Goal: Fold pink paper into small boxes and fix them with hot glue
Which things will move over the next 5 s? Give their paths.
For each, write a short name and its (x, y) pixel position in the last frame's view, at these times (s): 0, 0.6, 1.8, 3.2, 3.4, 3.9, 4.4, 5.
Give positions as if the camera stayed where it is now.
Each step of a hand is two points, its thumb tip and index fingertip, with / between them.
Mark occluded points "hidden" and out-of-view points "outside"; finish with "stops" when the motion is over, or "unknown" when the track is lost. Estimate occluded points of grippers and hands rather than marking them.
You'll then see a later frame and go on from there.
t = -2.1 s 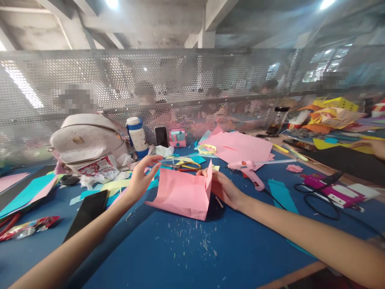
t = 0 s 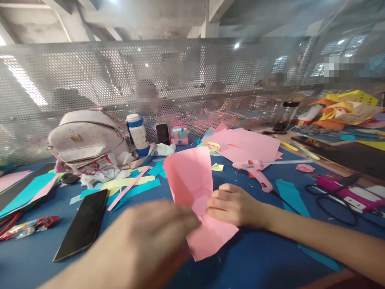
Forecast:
partly folded pink paper box: (196, 199) (197, 196) (192, 195) (197, 195) (196, 195) (194, 197) (192, 190) (192, 193)
left hand: (185, 232)/(199, 219) (188, 231)/(195, 222) (186, 253)/(182, 262) (189, 264)/(184, 241) (188, 261)/(183, 243) (185, 252)/(182, 244) (182, 241)/(190, 224) (185, 256)/(194, 255)
right hand: (211, 207)/(209, 211) (218, 212)/(217, 220) (219, 210)/(207, 212) (218, 251)/(214, 238) (221, 240)/(228, 227) (220, 213)/(210, 219) (212, 209)/(205, 204) (221, 208)/(211, 214)

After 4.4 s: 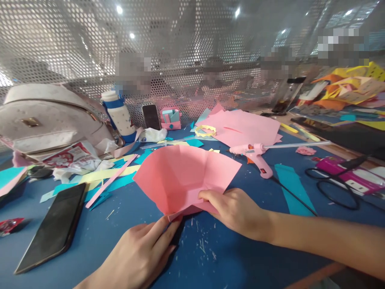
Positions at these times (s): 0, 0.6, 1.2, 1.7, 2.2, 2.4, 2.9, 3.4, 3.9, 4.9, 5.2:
partly folded pink paper box: (183, 181) (183, 183) (183, 183) (187, 185) (190, 187) (189, 186) (189, 185) (186, 179) (185, 178) (180, 174) (183, 174)
left hand: (171, 243)/(181, 220) (172, 267)/(184, 260) outside/(193, 235) (177, 260)/(180, 242) (180, 262)/(187, 239) (183, 255)/(184, 232) (183, 253)/(184, 226) (183, 253)/(184, 224) (180, 252)/(185, 224) (182, 270)/(185, 233) (187, 270)/(185, 230)
right hand: (207, 202)/(199, 196) (217, 200)/(205, 206) (211, 210)/(206, 211) (221, 214)/(207, 213) (221, 215)/(208, 215) (215, 214)/(205, 214) (204, 209)/(201, 206) (214, 217)/(207, 206) (210, 249)/(195, 228) (207, 241)/(189, 223) (207, 240)/(189, 223)

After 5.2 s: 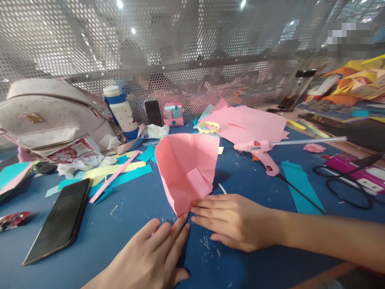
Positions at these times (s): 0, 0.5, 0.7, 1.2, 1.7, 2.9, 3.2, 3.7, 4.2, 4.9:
partly folded pink paper box: (187, 171) (187, 172) (187, 172) (185, 174) (185, 174) (181, 174) (181, 176) (181, 168) (172, 173) (176, 172)
left hand: (192, 267)/(189, 227) (197, 271)/(191, 226) (207, 282)/(193, 228) (215, 274)/(197, 222) (205, 261)/(194, 221) (186, 236)/(193, 221) (188, 236)/(195, 221) (177, 220)/(184, 206) (161, 209)/(175, 200) (184, 243)/(191, 208)
right hand: (212, 238)/(193, 220) (212, 237)/(193, 220) (214, 236)/(194, 220) (225, 241)/(201, 215) (224, 230)/(205, 205) (190, 227)/(189, 205) (190, 229)/(192, 202) (226, 162)/(236, 181) (201, 172)/(195, 170) (198, 186)/(187, 182)

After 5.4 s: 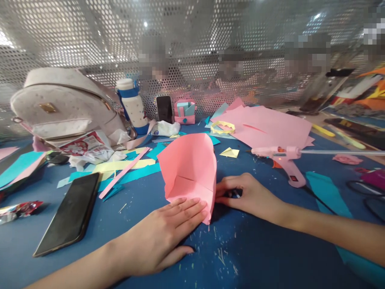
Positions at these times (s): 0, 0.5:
left hand: (193, 253)/(208, 220) (189, 220)/(195, 217)
right hand: (216, 200)/(207, 195) (215, 218)/(207, 212)

